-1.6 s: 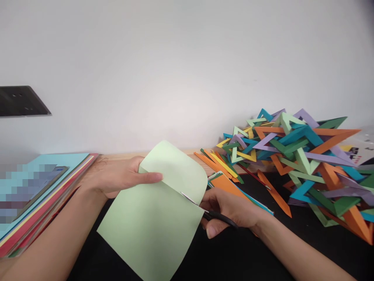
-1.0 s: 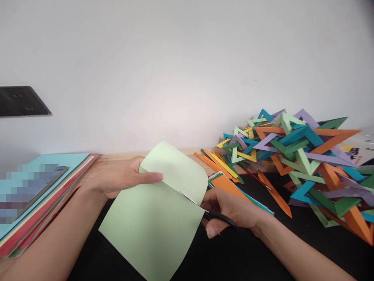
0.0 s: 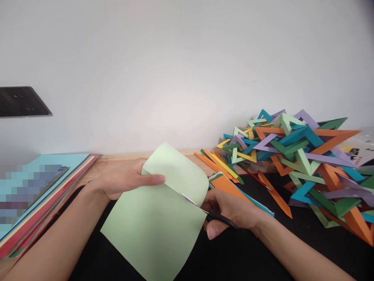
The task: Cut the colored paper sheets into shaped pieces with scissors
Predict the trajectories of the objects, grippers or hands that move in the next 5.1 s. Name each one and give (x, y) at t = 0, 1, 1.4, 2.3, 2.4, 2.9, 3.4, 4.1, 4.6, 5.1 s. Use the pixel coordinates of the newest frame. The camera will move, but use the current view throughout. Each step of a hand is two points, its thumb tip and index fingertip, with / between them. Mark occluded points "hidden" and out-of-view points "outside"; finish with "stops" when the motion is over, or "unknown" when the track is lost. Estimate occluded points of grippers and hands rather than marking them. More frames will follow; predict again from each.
light green paper sheet: (163, 208) (164, 209) (163, 209) (163, 210) (163, 210) (163, 210) (162, 209) (176, 155) (172, 212) (206, 187)
black-handled scissors: (209, 214) (209, 214) (208, 213) (208, 214) (208, 214) (208, 213) (208, 213) (222, 176) (220, 172) (217, 158)
left hand: (168, 179)/(179, 170) (167, 180)/(179, 172) (167, 180)/(178, 172) (167, 180)/(179, 172) (167, 180)/(179, 172) (167, 179)/(179, 175) (167, 178)/(176, 173) (69, 148)/(143, 120) (160, 150)/(180, 174) (167, 168)/(187, 181)
right hand: (209, 242)/(196, 229) (210, 243)/(192, 226) (209, 244)/(188, 224) (205, 241)/(198, 233) (205, 242)/(196, 232) (204, 242)/(199, 234) (208, 243)/(201, 232) (205, 179)/(203, 175) (204, 179)/(200, 171) (221, 168)/(212, 160)

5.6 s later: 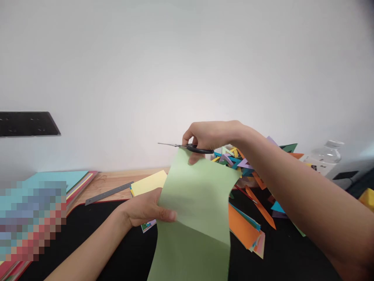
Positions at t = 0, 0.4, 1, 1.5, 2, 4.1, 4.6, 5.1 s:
light green paper sheet: (194, 219) (186, 213) (172, 193) (172, 219) (167, 210) (162, 220) (161, 224) (148, 212)
black-handled scissors: (188, 148) (196, 122) (217, 182) (214, 191) (213, 193) (208, 198) (209, 197) (201, 221)
left hand: (178, 219)/(193, 201) (178, 196)/(185, 187) (163, 185)/(172, 175) (175, 192)/(179, 184) (166, 183)/(172, 189) unknown
right hand: (192, 165)/(189, 155) (188, 130)/(192, 125) (199, 184)/(207, 183) (197, 193)/(203, 193) (196, 198)/(202, 195) (193, 201)/(197, 200) (192, 203)/(197, 199) (198, 246)/(187, 227)

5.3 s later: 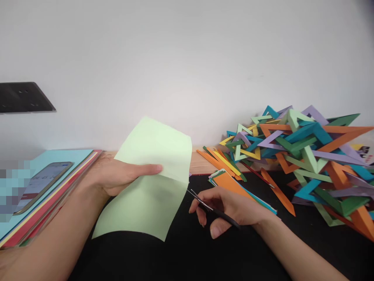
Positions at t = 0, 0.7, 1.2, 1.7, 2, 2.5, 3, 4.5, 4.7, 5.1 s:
light green paper sheet: (151, 180) (153, 191) (152, 196) (154, 196) (157, 198) (159, 198) (159, 198) hidden hidden (160, 200)
black-handled scissors: (213, 209) (215, 212) (216, 214) (217, 216) (217, 218) (216, 217) (217, 218) (214, 218) stops
left hand: (171, 175)/(171, 164) (170, 182)/(171, 161) (173, 180)/(172, 167) (173, 187)/(170, 176) (174, 195)/(173, 169) (175, 195)/(175, 173) (176, 195)/(177, 175) unknown
right hand: (209, 241)/(191, 214) (213, 242)/(193, 220) (218, 245)/(193, 224) (220, 253)/(194, 227) (222, 257)/(194, 230) (222, 255)/(195, 229) (222, 256)/(195, 230) (214, 254)/(194, 230) stops

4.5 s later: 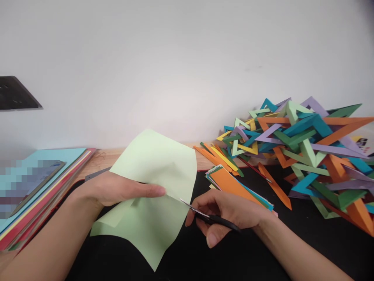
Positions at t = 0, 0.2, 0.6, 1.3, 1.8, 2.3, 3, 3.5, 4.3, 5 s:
right hand: (208, 255)/(188, 229) (209, 258)/(189, 229) (209, 256)/(191, 230) (211, 256)/(190, 230) (207, 250)/(191, 231) (209, 256)/(190, 231) (205, 249)/(190, 229) stops

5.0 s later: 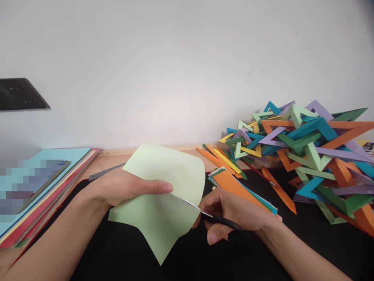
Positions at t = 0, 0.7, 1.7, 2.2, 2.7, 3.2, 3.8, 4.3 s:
left hand: (171, 188)/(174, 177) (180, 183)/(176, 169) (178, 184)/(177, 171) (180, 184)/(178, 170) (183, 186)/(179, 170) (183, 186)/(182, 170) (181, 187)/(187, 164) (182, 186)/(185, 170)
right hand: (208, 249)/(195, 232) (205, 246)/(206, 231) (205, 245)/(195, 232) (204, 247)/(198, 232) (205, 250)/(201, 233) (205, 249)/(194, 233) (211, 252)/(203, 237) (211, 251)/(205, 238)

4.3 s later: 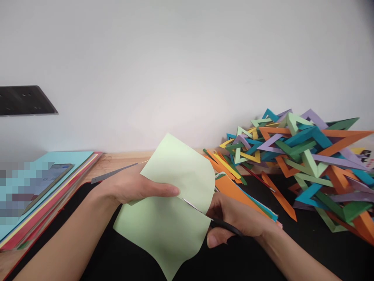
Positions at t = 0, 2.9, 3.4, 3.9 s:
left hand: (183, 190)/(186, 174) (186, 195)/(191, 170) (181, 194)/(183, 174) (181, 197)/(189, 173)
right hand: (211, 254)/(205, 243) (215, 263)/(194, 227) (213, 261)/(190, 223) (214, 266)/(192, 232)

